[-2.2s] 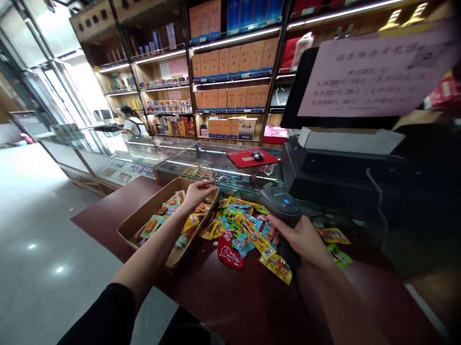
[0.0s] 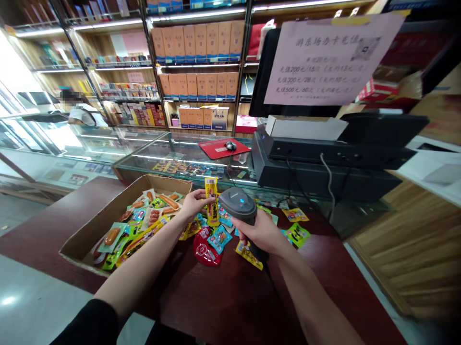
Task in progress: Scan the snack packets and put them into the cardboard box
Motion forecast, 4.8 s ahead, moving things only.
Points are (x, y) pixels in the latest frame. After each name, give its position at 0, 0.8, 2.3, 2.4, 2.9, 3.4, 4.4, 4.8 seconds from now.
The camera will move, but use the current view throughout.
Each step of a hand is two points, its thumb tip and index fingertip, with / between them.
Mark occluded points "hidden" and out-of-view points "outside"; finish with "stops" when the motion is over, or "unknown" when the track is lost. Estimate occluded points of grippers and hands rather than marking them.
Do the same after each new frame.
gray handheld barcode scanner: (240, 208) (241, 206) (259, 205) (260, 204) (261, 202) (253, 206) (236, 208) (236, 209)
small blue snack packet: (225, 219) (225, 219) (225, 219) (225, 219) (225, 219) (232, 220) (205, 193) (206, 193)
left hand: (215, 199)/(211, 195) (218, 201)/(215, 197) (227, 202)/(222, 196) (229, 205)/(225, 199) (225, 222)/(237, 211) (227, 222)/(235, 215) (207, 193)/(201, 190) (206, 193)/(201, 190)
right hand: (231, 221)/(238, 228) (230, 220)/(239, 229) (247, 216)/(253, 223) (248, 215)/(254, 223) (248, 213)/(254, 220) (243, 216)/(248, 222) (225, 220)/(232, 226) (226, 220)/(232, 225)

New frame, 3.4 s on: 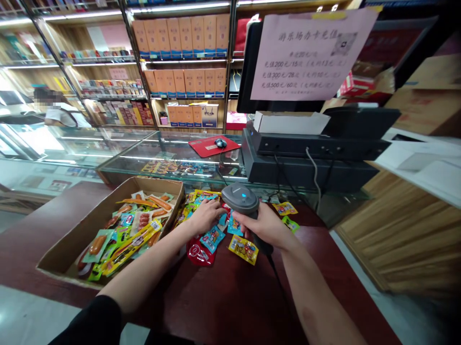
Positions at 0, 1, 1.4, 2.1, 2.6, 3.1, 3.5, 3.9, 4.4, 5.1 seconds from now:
gray handheld barcode scanner: (242, 203) (226, 207) (226, 208) (223, 212) (217, 218) (236, 205) (243, 199) (241, 200) (239, 202) (221, 212)
small blue snack packet: (222, 219) (192, 194) (192, 194) (156, 194) (124, 218) hidden hidden hidden hidden hidden
small green snack packet: hidden hidden hidden hidden hidden hidden hidden hidden (196, 218) (198, 190)
left hand: (219, 220)/(227, 213) (197, 193)/(191, 190) (196, 193)/(191, 189) (166, 190)/(159, 187) (139, 192)/(137, 193) (202, 195)/(198, 194) (206, 216)/(213, 212) (196, 214)/(203, 205) (199, 215)/(197, 206) (194, 192)/(191, 188)
right hand: (232, 215)/(238, 219) (215, 219)/(223, 224) (216, 219)/(222, 224) (211, 225)/(220, 230) (205, 235)/(215, 236) (223, 217)/(232, 226) (229, 212)/(237, 219) (229, 211)/(235, 220) (227, 213)/(233, 222) (212, 224)/(218, 227)

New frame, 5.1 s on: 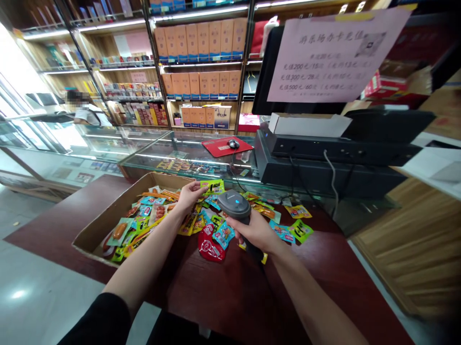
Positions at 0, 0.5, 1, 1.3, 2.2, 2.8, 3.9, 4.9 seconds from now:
gray handheld barcode scanner: (236, 208) (234, 208) (235, 208) (233, 210) (253, 199) (254, 198) (244, 203) (238, 206)
small green snack packet: (212, 187) (212, 188) (208, 183) (170, 181) hidden hidden hidden hidden
small blue snack packet: (213, 202) (213, 202) (213, 202) (213, 202) (213, 202) (222, 203) hidden (211, 190)
left hand: (209, 188)/(206, 185) (208, 188)/(205, 185) (203, 184)/(198, 182) (166, 182)/(163, 181) (220, 187)/(217, 186) (222, 212)/(224, 203) unknown
right hand: (226, 218)/(232, 221) (225, 219)/(232, 224) (224, 218)/(232, 224) (222, 222)/(229, 226) (240, 209)/(247, 218) (242, 206)/(249, 218) (233, 212)/(241, 222) (228, 216)/(235, 223)

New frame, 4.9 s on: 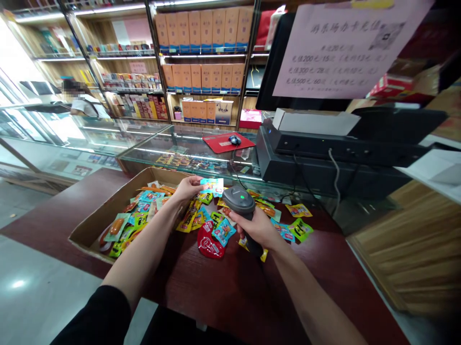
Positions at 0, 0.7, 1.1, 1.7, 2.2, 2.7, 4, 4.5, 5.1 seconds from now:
gray handheld barcode scanner: (240, 204) (237, 206) (241, 206) (259, 197) (256, 197) (255, 197) (240, 203) stops
small blue snack packet: (212, 187) (153, 179) hidden hidden hidden hidden hidden hidden hidden
small yellow snack packet: hidden hidden hidden (225, 202) (225, 202) (223, 201) (213, 188) (214, 189) (186, 177)
left hand: (209, 188)/(206, 182) (153, 177)/(147, 174) (157, 180)/(153, 178) (222, 190)/(219, 188) (223, 208)/(231, 193) (222, 204)/(225, 203) (214, 189)/(208, 182) (213, 190)/(208, 182) (186, 179)/(179, 172)
right hand: (229, 214)/(236, 221) (226, 218)/(231, 222) (228, 217)/(236, 227) (247, 206)/(254, 216) (246, 205)/(252, 215) (245, 206)/(251, 215) (231, 213)/(237, 219) (231, 212)/(236, 218) (227, 215)/(234, 223)

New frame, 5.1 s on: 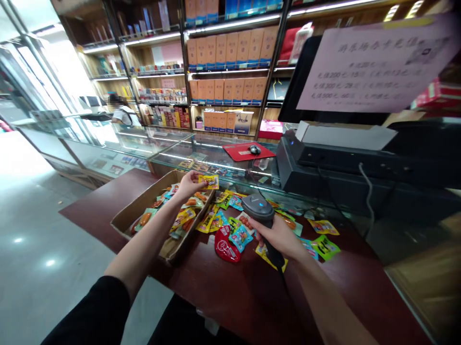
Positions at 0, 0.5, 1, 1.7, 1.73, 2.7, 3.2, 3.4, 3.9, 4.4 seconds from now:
gray handheld barcode scanner: (259, 212) (255, 215) (270, 209) (274, 207) (273, 207) (263, 213) (256, 213) stops
small blue snack packet: (241, 238) (241, 238) (241, 238) (240, 240) (240, 240) (235, 207) (234, 199) (234, 198) (235, 198) (224, 188)
left hand: (209, 183)/(203, 177) (176, 180)/(171, 176) (245, 203)/(240, 195) (250, 239)/(253, 228) (249, 240)/(253, 229) (236, 208)/(229, 202) (236, 198)/(227, 194) (236, 197)/(227, 193) (235, 197)/(227, 193) (223, 187)/(215, 184)
right hand: (248, 219)/(254, 229) (244, 224)/(249, 229) (259, 217)/(263, 225) (263, 215)/(269, 224) (263, 215)/(269, 224) (254, 221)/(256, 224) (246, 218)/(248, 225) stops

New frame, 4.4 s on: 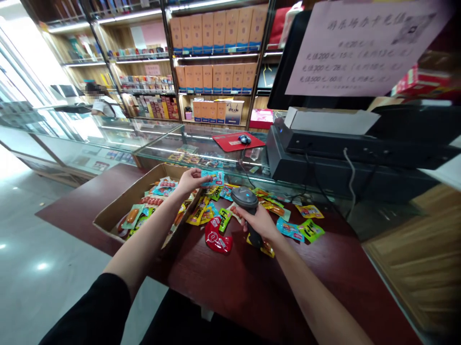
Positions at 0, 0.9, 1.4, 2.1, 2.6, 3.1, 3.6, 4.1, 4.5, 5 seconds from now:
gray handheld barcode scanner: (246, 202) (254, 197) (256, 198) (253, 200) (252, 200) (246, 202) stops
small green snack packet: (224, 219) (224, 219) (224, 219) (225, 220) (226, 193) (222, 186) (222, 186) (221, 185) (183, 176) hidden
left hand: (212, 178)/(204, 175) (230, 188)/(224, 187) (232, 203)/(231, 199) (228, 220)/(229, 209) (226, 190)/(222, 189) (220, 184)/(215, 182) (220, 184)/(215, 182) (218, 183)/(213, 180) (181, 174)/(177, 173) (166, 173)/(165, 170)
right hand: (236, 208)/(240, 214) (245, 203)/(247, 209) (246, 202)/(249, 209) (244, 204)/(246, 211) (243, 205)/(246, 212) (237, 210)/(241, 215) (236, 211)/(240, 214) (236, 211)/(238, 213) (232, 214)/(236, 218) (234, 212)/(238, 218)

